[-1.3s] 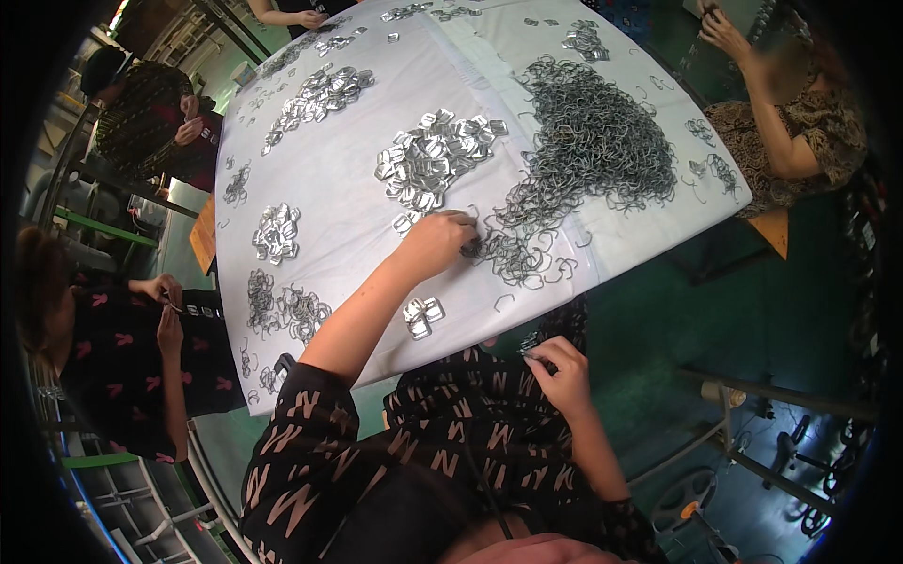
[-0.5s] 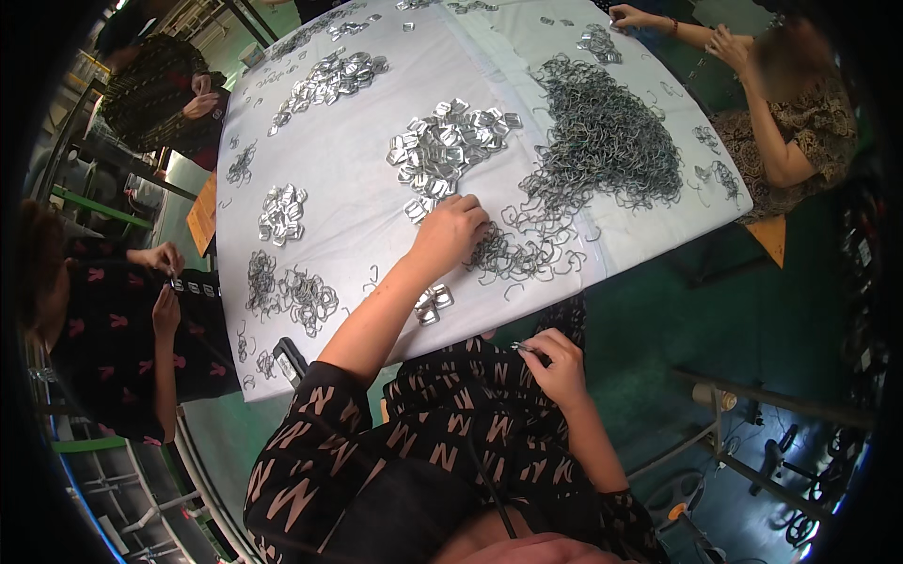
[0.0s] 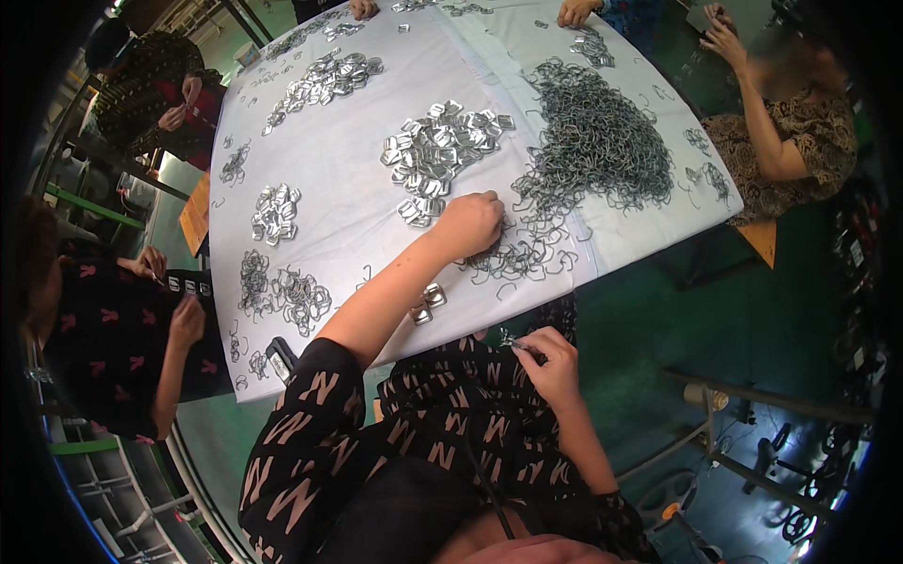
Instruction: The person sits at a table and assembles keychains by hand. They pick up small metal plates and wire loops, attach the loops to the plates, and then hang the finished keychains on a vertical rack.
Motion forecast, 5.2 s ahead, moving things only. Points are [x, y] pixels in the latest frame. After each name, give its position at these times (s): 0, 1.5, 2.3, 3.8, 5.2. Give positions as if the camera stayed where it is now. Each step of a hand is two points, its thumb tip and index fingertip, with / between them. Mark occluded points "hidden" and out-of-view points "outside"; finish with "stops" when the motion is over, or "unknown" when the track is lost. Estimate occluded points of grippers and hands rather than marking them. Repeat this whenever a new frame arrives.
chain of metal plates and wire hooks: [509, 340] [519, 349] [535, 319] [545, 314] [527, 327]
small silver metal plate: hidden [516, 252] [531, 270] [549, 305] hidden
left hand: [490, 224]/[492, 218] [508, 355]/[505, 348] [526, 330]/[521, 322] [533, 317]/[532, 308] [513, 339]/[516, 331]
right hand: [519, 350]/[522, 341] [512, 259]/[512, 250] [538, 262]/[541, 266] [562, 312]/[559, 312] [488, 197]/[492, 191]

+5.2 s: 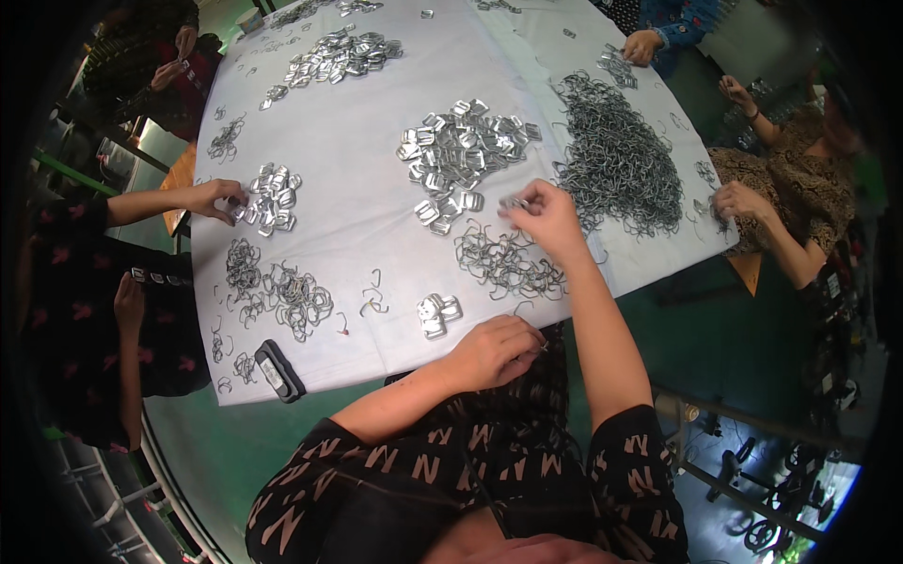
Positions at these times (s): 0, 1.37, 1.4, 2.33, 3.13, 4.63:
chain of metal plates and wire hooks: [543, 345] [553, 322] [555, 322] [555, 344] [542, 317] [559, 328]
small silver metal plate: [512, 204] [565, 311] [567, 311] hidden hidden hidden
small silver metal plate: hidden hidden hidden hidden [545, 295] [559, 322]
left hand: [527, 356]/[533, 351] [516, 242]/[517, 236] [519, 241]/[519, 236] [538, 349]/[544, 344] [530, 327]/[530, 316] [549, 339]/[544, 331]
right hand: [508, 208]/[512, 202] [575, 322]/[577, 314] [575, 322]/[578, 314] [521, 237]/[520, 225] [550, 306]/[550, 295] [565, 330]/[571, 328]

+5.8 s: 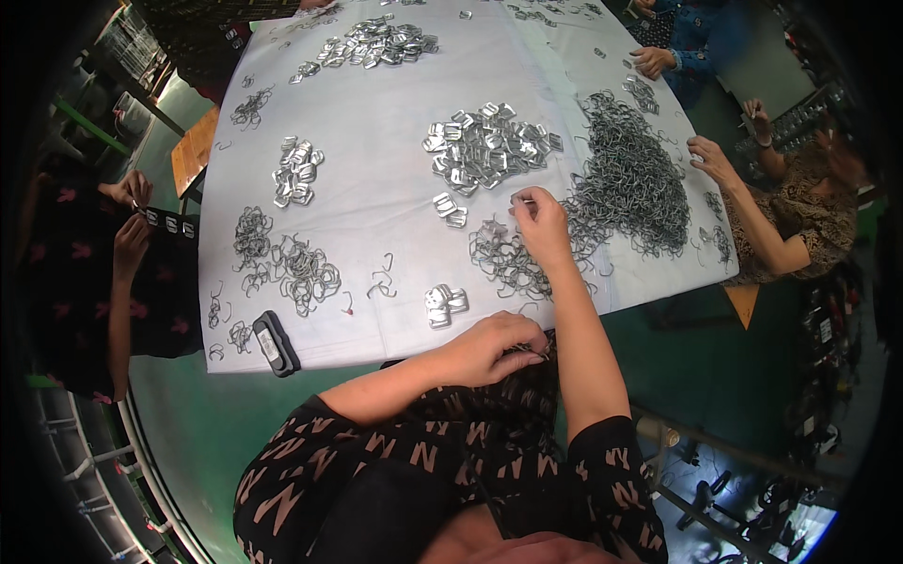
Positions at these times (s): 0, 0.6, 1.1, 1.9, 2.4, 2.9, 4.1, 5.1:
chain of metal plates and wire hooks: [545, 355] [548, 356] [555, 341] [559, 337] [555, 336] [552, 333] [537, 363] [550, 342]
small silver metal plate: [522, 204] [529, 220] [568, 323] [562, 333] [570, 334] [565, 326] hidden hidden
small silver metal plate: [457, 219] [457, 219] [457, 219] [457, 219] [457, 219] [457, 219] [457, 219] [555, 327]
left hand: [534, 360]/[536, 351] [537, 361]/[540, 352] [542, 348]/[543, 337] [543, 349]/[543, 339] [519, 235]/[519, 233] [552, 318]/[554, 313] [523, 368]/[532, 358] [536, 346]/[538, 336]
right hand: [511, 203]/[514, 200] [528, 233]/[530, 224] [570, 331]/[567, 313] [558, 341]/[564, 330] [567, 341]/[576, 333] [565, 334]/[573, 327] [473, 240]/[476, 227] [561, 337]/[564, 333]

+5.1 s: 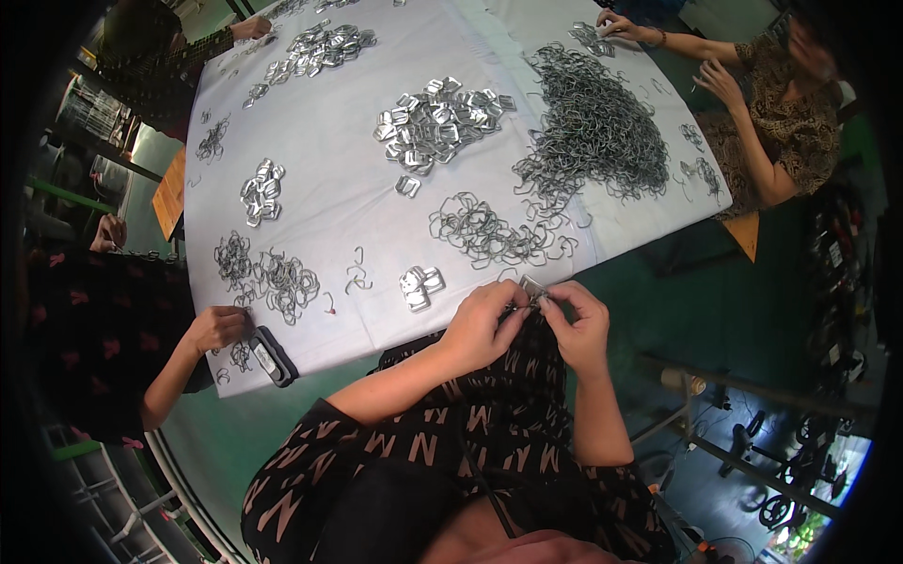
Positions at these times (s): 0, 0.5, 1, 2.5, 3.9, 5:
chain of metal plates and wire hooks: [533, 306] [541, 299] [552, 295] [515, 323] [557, 294] [553, 296]
small silver metal plate: [531, 289] [559, 292] [570, 290] hidden hidden hidden
small silver metal plate: [408, 186] [408, 186] [408, 186] [408, 187] [585, 285] [569, 291]
left hand: [521, 313]/[520, 302] [517, 216]/[521, 210] [501, 217]/[498, 215] [503, 331]/[504, 320] [525, 207]/[525, 203] [510, 183]/[511, 176]
right hand: [544, 299]/[546, 294] [565, 303]/[568, 300] [572, 303]/[574, 301] [420, 217]/[416, 186] [583, 293]/[590, 289] [568, 298]/[573, 295]

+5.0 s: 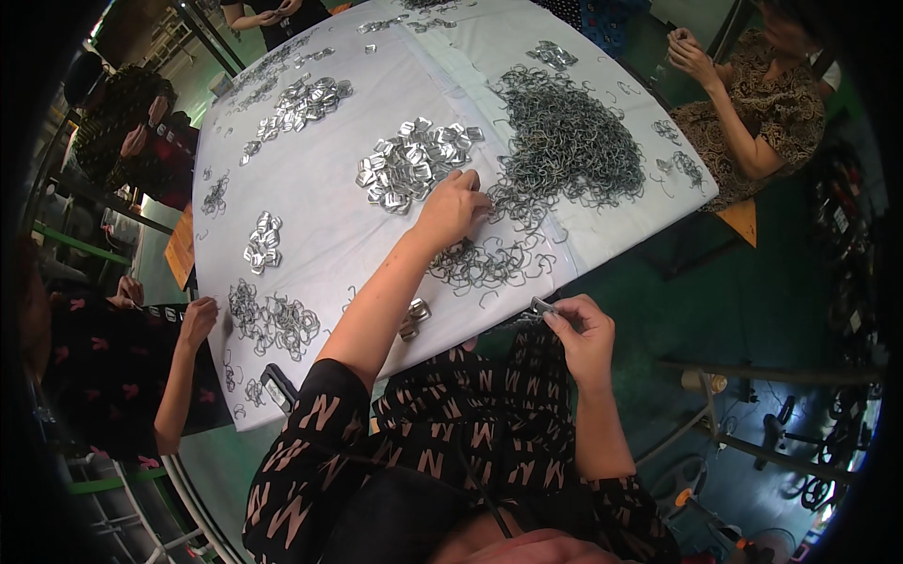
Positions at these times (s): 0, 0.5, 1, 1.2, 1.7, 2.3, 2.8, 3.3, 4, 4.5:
chain of metal plates and wire hooks: [532, 313] [540, 312] [539, 317] [536, 335] [508, 346] [519, 344] [510, 341] [528, 320] [541, 314] [536, 312]
small silver metal plate: hidden hidden hidden hidden hidden [489, 212] [498, 215] [529, 303] [557, 304] [547, 301]
left hand: [485, 210]/[486, 203] [524, 317]/[525, 307] [527, 324]/[527, 317] [522, 342]/[519, 337] [495, 355]/[493, 351] [507, 353]/[501, 347] [503, 347]/[499, 339] [520, 330]/[516, 321] [512, 225]/[515, 221] [506, 245]/[507, 246]
right hand: [547, 313]/[552, 310] [542, 316]/[547, 311] [542, 318]/[548, 310] [532, 275]/[535, 264] [418, 190]/[422, 152] [484, 221]/[485, 201] [502, 227]/[503, 223] [537, 310]/[540, 302] [565, 311]/[568, 305] [557, 307]/[562, 302]

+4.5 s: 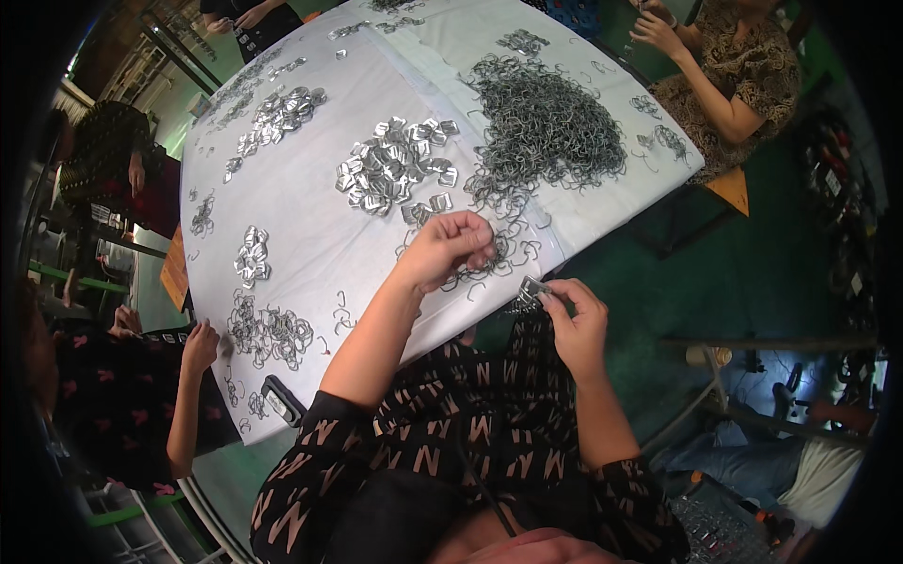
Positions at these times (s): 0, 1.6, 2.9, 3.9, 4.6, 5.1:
chain of metal plates and wire hooks: [523, 300] [510, 303] [506, 303] [533, 294] [520, 322] [644, 396]
small silver metal plate: hidden hidden [513, 286] [549, 283] [552, 296] [728, 350]
curved wire hook: hidden hidden hidden [486, 219] [549, 285] [750, 351]
left hand: [487, 235]/[488, 236] [495, 309]/[489, 305] [511, 309]/[506, 304] [486, 229]/[483, 226] [542, 295]/[538, 289] [527, 259]/[525, 243]
right hand: [545, 293]/[549, 288] [517, 298]/[520, 292] [524, 293]/[526, 281] [557, 290]/[567, 270] [544, 306]/[565, 274] [726, 362]/[742, 362]

